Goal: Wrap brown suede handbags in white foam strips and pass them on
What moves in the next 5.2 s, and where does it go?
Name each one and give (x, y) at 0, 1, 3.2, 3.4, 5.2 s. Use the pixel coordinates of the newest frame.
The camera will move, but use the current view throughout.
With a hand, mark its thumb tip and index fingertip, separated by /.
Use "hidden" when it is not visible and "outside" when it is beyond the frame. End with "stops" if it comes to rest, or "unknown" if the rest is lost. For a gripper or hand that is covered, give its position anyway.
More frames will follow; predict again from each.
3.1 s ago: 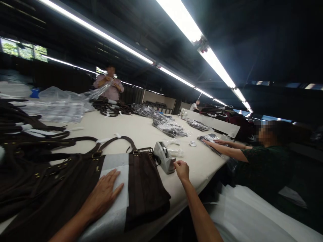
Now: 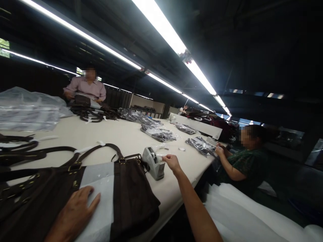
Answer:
brown suede handbag with white foam band: (91, 202) (91, 202) (91, 202) (91, 202) (113, 189)
piece of clear tape: (159, 157) (99, 183) hidden (90, 196) hidden
left hand: (99, 193)/(95, 192) (91, 196)/(94, 197) unknown
right hand: (162, 157)/(162, 161) (104, 177)/(108, 181) unknown

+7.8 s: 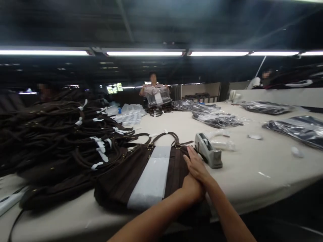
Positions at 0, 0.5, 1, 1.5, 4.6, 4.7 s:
brown suede handbag with white foam band: (150, 178) (151, 181) (141, 182) (144, 181) (140, 199) (142, 196)
right hand: (187, 156)/(187, 150) (186, 164)/(187, 154) (135, 154)/(124, 155) (129, 158)/(128, 159) unknown

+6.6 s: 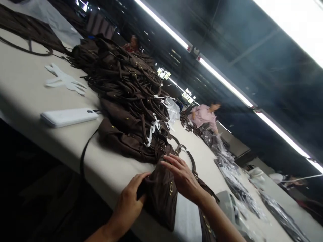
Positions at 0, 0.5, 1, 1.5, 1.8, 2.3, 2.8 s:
brown suede handbag with white foam band: (183, 205) (177, 199) (182, 200) (182, 205) (176, 197) (177, 196) (175, 191)
left hand: (147, 192)/(152, 175) (139, 181)/(150, 182) unknown
right hand: (176, 174)/(162, 164) (168, 172)/(170, 177) (178, 167)/(179, 176) (169, 176)/(163, 181) (148, 173)/(147, 174) (149, 170)/(148, 168) (165, 151)/(160, 152)

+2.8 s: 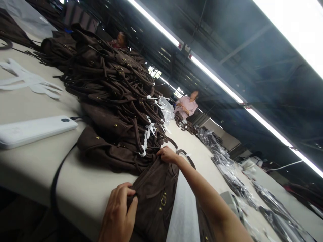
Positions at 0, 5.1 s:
brown suede handbag with white foam band: (179, 208) (172, 177)
right hand: (163, 158)/(158, 160) (234, 234)/(224, 224)

